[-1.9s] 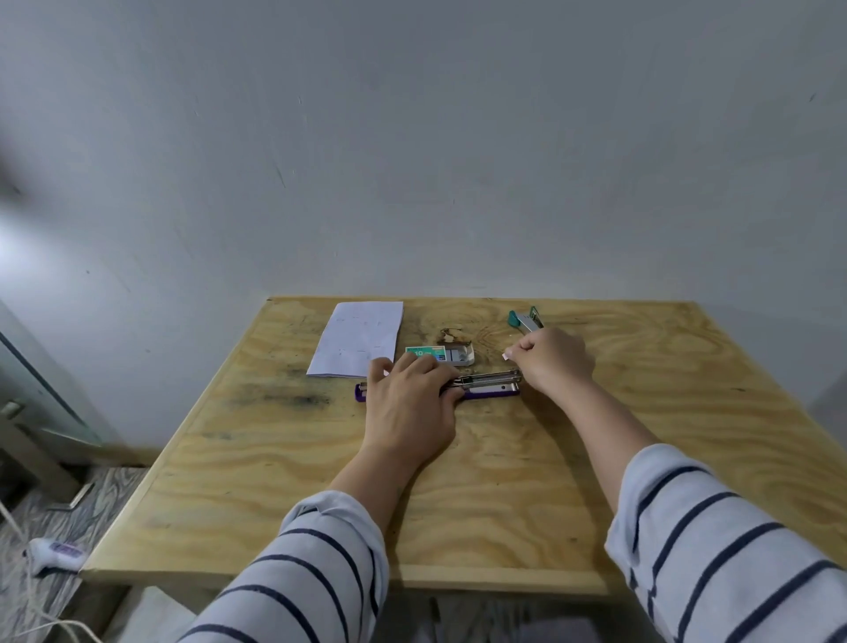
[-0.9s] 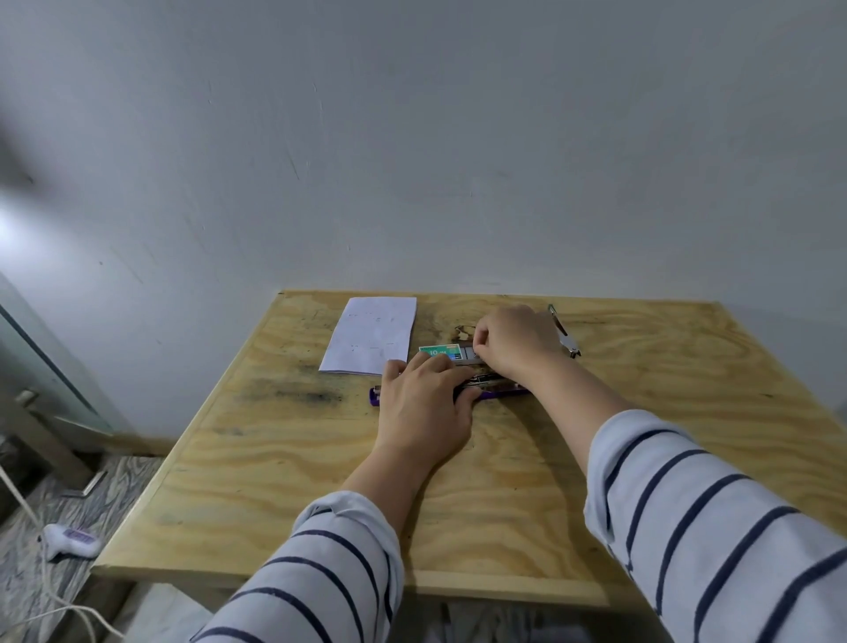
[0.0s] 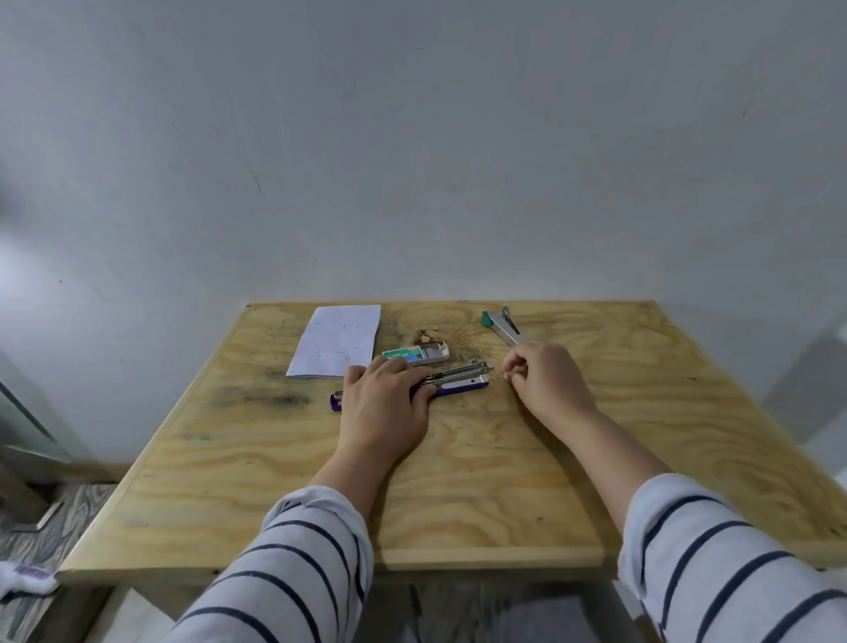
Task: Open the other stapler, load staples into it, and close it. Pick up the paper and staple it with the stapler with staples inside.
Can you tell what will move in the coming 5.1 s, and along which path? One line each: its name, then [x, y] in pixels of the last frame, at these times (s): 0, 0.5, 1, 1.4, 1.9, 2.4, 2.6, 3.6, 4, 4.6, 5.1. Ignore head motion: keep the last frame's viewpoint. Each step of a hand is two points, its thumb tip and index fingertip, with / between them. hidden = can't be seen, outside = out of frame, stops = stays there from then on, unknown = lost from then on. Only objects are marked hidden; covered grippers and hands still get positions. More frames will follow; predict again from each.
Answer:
purple stapler: [434, 383] [435, 385] [435, 384] [431, 385] [438, 387] [430, 392] [439, 373] [463, 387] [464, 369] [470, 393] [474, 390]
folded white paper: [336, 339] [336, 339] [336, 339] [336, 339] [336, 339] [336, 339] [336, 339] [336, 339] [347, 339] [365, 303] [434, 307]
left hand: [431, 377]/[429, 367] [436, 382]/[432, 366] [436, 380]/[432, 367] [436, 381]/[431, 368] [443, 386]/[434, 363] [409, 397]/[384, 358] [419, 373]/[407, 345] [332, 341]/[315, 329] [334, 347]/[319, 312] [353, 307]/[358, 296] [413, 321]/[367, 291]
right hand: [511, 369]/[504, 369] [511, 367]/[511, 370] [457, 370]/[455, 363] [455, 374]/[455, 360] [477, 381]/[468, 367] [474, 371]/[467, 362] [465, 360]/[463, 347] [449, 338]/[453, 328] [438, 353]/[446, 332] [432, 317]/[424, 344] [450, 332]/[465, 315]

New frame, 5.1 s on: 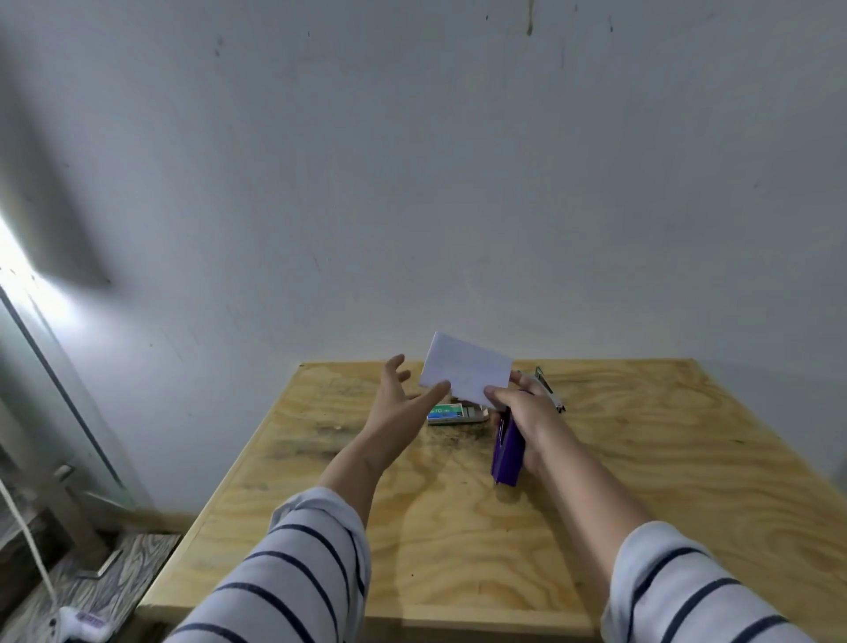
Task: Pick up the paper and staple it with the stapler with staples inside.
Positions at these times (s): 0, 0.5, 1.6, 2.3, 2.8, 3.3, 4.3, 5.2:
purple stapler: [508, 448] [521, 408] [485, 394] [474, 404] [475, 407] [477, 408] [549, 367] [541, 375]
folded white paper: [467, 370] [444, 378] [432, 380] [442, 407] [440, 411] [447, 415] [413, 369] [417, 381]
left hand: [448, 381]/[407, 353] [427, 367]/[426, 363] [415, 367]/[415, 357] [431, 384]/[435, 379] [459, 397]/[439, 396] [465, 398]/[448, 395] [395, 375]/[381, 354] [422, 395]/[407, 383]
right hand: [483, 392]/[497, 376] [488, 372]/[507, 358] [467, 394]/[489, 374] [474, 413]/[472, 400] [472, 414]/[467, 406] [475, 412]/[465, 392] [534, 378]/[555, 364] [527, 377]/[550, 371]

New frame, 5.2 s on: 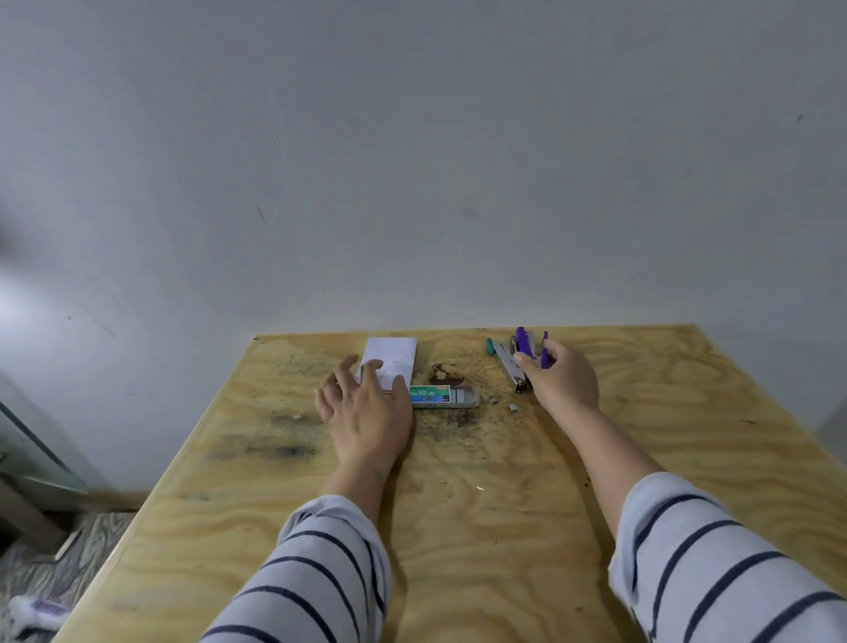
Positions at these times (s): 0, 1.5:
left hand: [396, 377]/[379, 361] [452, 399]/[448, 379]
right hand: [516, 351]/[542, 342] [479, 402]/[469, 381]

